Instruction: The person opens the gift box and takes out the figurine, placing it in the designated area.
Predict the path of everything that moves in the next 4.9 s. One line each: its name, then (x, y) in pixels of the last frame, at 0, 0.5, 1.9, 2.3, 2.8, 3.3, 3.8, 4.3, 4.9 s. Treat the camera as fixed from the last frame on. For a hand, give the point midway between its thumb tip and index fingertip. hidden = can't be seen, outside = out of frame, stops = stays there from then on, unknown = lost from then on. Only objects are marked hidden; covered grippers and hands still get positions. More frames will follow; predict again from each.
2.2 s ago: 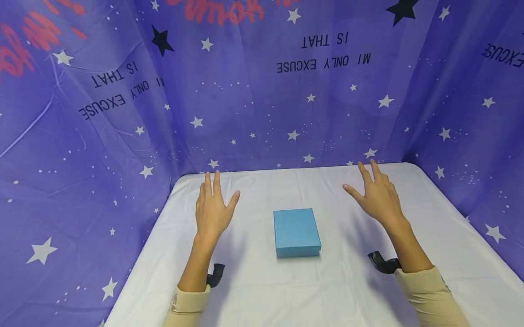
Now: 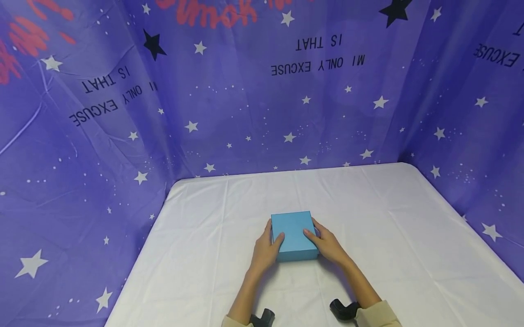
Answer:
blue gift box lid: (294, 234) (296, 234) (296, 230) (294, 221) (282, 210) (267, 206) (265, 201) (263, 198) (260, 198)
left hand: (275, 227) (275, 227) (276, 222) (273, 215) (261, 205) (248, 200) stops

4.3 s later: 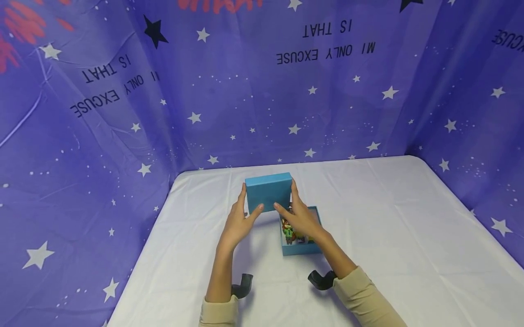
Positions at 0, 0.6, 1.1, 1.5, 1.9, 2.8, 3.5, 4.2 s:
blue gift box lid: (269, 193) (265, 192) (265, 193) (265, 196) (263, 198) (250, 206) (242, 220) (245, 229)
left hand: (252, 195) (250, 194) (246, 196) (248, 198) (244, 201) (238, 211) (229, 227) (232, 238)
right hand: (283, 191) (280, 191) (279, 191) (279, 194) (278, 194) (264, 206) (253, 223) (256, 234)

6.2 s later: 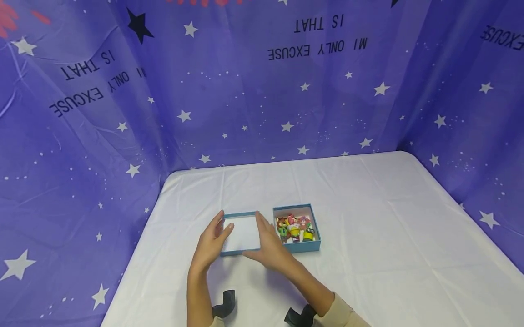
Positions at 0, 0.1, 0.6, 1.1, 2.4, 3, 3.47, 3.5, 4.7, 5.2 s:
left hand: (226, 218) (227, 214) (259, 214) (277, 229) stops
right hand: (249, 232) (256, 227) (301, 220) (307, 226) (308, 225) (302, 215) (295, 220) (295, 221) (294, 228) (294, 228)

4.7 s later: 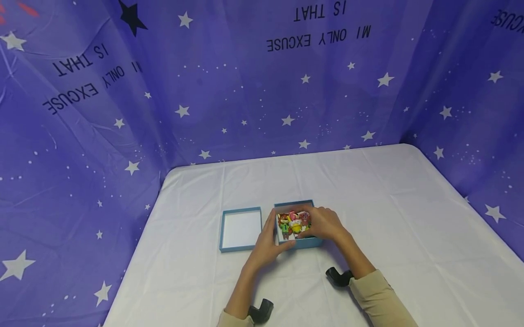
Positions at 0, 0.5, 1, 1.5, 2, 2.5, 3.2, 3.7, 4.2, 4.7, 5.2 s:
pink, white and yellow figurine: (296, 223) (296, 223) (296, 223) (296, 222) (297, 221) (297, 221) (297, 221) (297, 220) (296, 219) (296, 214) (299, 207)
right hand: (295, 225) (295, 225) (294, 225) (296, 225) (295, 224) (296, 224) (294, 223) (294, 223) (294, 222) (297, 218) (299, 209)

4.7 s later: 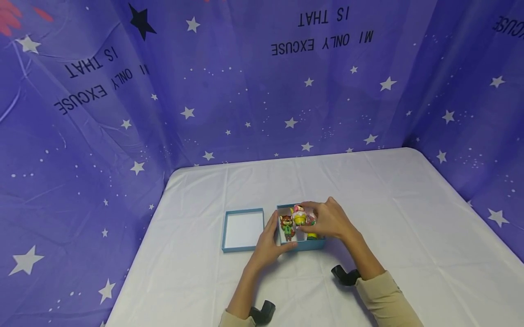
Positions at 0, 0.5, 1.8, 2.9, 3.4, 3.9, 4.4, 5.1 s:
pink, white and yellow figurine: (299, 215) (301, 208) (337, 197) (340, 211) stops
right hand: (299, 219) (301, 210) (337, 200) (340, 213) (340, 215) (341, 214) (342, 215) (341, 209)

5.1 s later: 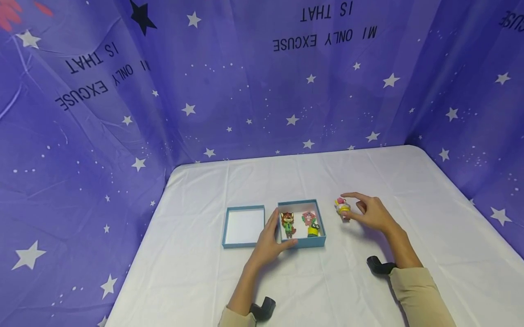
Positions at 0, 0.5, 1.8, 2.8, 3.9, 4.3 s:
right hand: (342, 206) (328, 210) (310, 228) stops

